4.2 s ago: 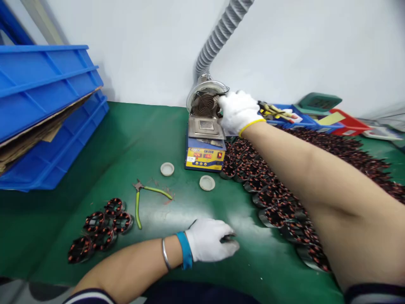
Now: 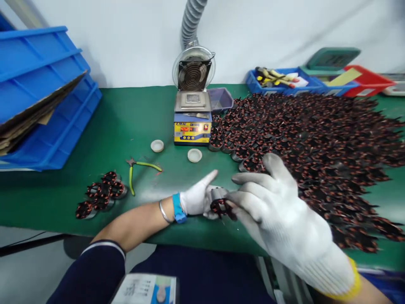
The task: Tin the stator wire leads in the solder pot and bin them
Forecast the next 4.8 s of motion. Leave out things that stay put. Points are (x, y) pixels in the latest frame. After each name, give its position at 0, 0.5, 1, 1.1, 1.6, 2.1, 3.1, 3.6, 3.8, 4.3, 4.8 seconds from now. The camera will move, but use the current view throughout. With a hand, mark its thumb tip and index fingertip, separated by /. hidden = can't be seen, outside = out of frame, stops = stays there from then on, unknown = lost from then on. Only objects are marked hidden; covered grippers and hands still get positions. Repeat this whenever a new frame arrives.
copper-wound stator: (220, 203) (222, 197) (227, 201) (226, 201) (228, 170) (205, 156) (204, 149) (203, 90) (201, 86) (198, 77) (238, 83)
left hand: (218, 171)/(221, 196) (221, 181)/(229, 200) (236, 203)/(234, 202) (238, 223)/(234, 207) (212, 185)/(211, 190) (226, 217)/(230, 216) (229, 217)/(231, 217) (228, 214)/(233, 213) (227, 213)/(230, 211) (227, 209)/(231, 208) (222, 202)/(227, 204)
right hand: (235, 202)/(224, 202) (237, 196)/(232, 196) (229, 207)/(225, 182) (227, 206)/(222, 184) (225, 177)/(227, 158) (206, 162)/(202, 148) (202, 148)/(200, 146) (199, 92)/(203, 85) unknown

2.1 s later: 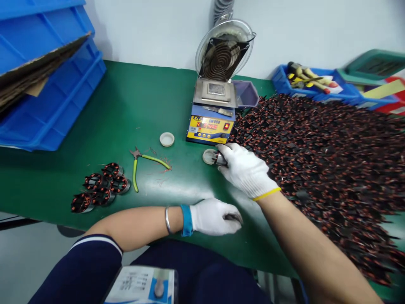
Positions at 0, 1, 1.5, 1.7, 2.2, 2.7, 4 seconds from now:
copper-wound stator: (221, 157) (221, 150) (238, 78) (236, 72) (230, 59) (293, 74) outside
left hand: (236, 227)/(241, 227) (241, 228)/(243, 228) (239, 225)/(243, 223) (238, 223)/(240, 220) (239, 219)/(241, 217) (235, 212)/(239, 214) (238, 207)/(224, 196)
right hand: (221, 164)/(218, 148) (221, 149)/(216, 145) (235, 80)/(238, 71) unknown

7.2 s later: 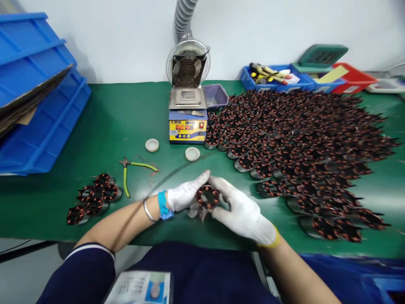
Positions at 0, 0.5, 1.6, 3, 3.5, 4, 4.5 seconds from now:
copper-wound stator: (208, 198) (231, 187) (234, 191) (195, 152) (192, 143) (191, 102) (175, 71)
right hand: (213, 204)/(204, 178) (227, 196)/(230, 174) (228, 200)/(228, 180) (202, 161)/(202, 148) (200, 152)/(197, 144) (200, 111)/(198, 104) (182, 81)/(181, 79)

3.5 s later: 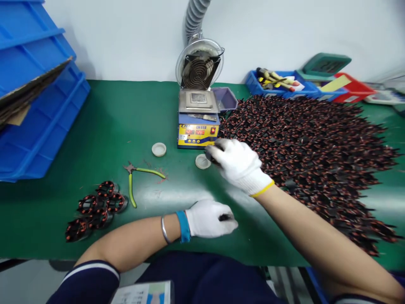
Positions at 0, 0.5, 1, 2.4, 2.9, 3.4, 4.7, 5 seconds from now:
copper-wound stator: (214, 152) (218, 108) (193, 71) (203, 183) stops
flat metal solder scraper: (204, 117) (204, 117) (204, 117) (204, 117) (201, 121) (220, 88) (203, 95) (202, 96)
right hand: (214, 159)/(209, 149) (218, 116)/(213, 108) (197, 82)/(194, 80) (222, 188)/(216, 165) (210, 127)/(205, 121) (221, 88)/(220, 87) (210, 96)/(208, 92) (208, 97)/(207, 93)

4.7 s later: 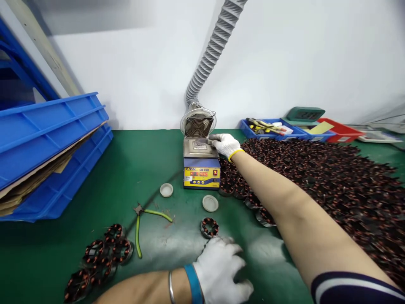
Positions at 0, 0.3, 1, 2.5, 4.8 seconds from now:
flat metal solder scraper: (205, 141) (204, 142) (205, 141) (219, 144) (205, 147)
right hand: (211, 143)/(209, 139) (209, 143)/(208, 140) (211, 144)/(208, 139) (222, 145)/(220, 142) (209, 141)/(208, 143)

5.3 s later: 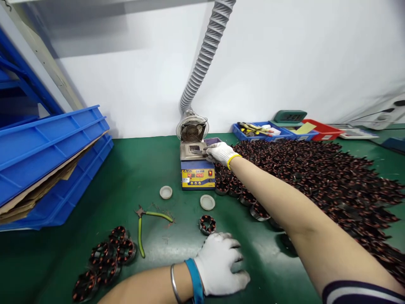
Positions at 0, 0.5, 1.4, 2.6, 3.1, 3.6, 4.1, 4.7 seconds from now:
copper-wound stator: hidden hidden hidden (227, 261) (242, 278) (229, 244) (231, 259) (228, 259)
flat metal solder scraper: (206, 150) (213, 149) (204, 159) (211, 177) (199, 163) (204, 164) stops

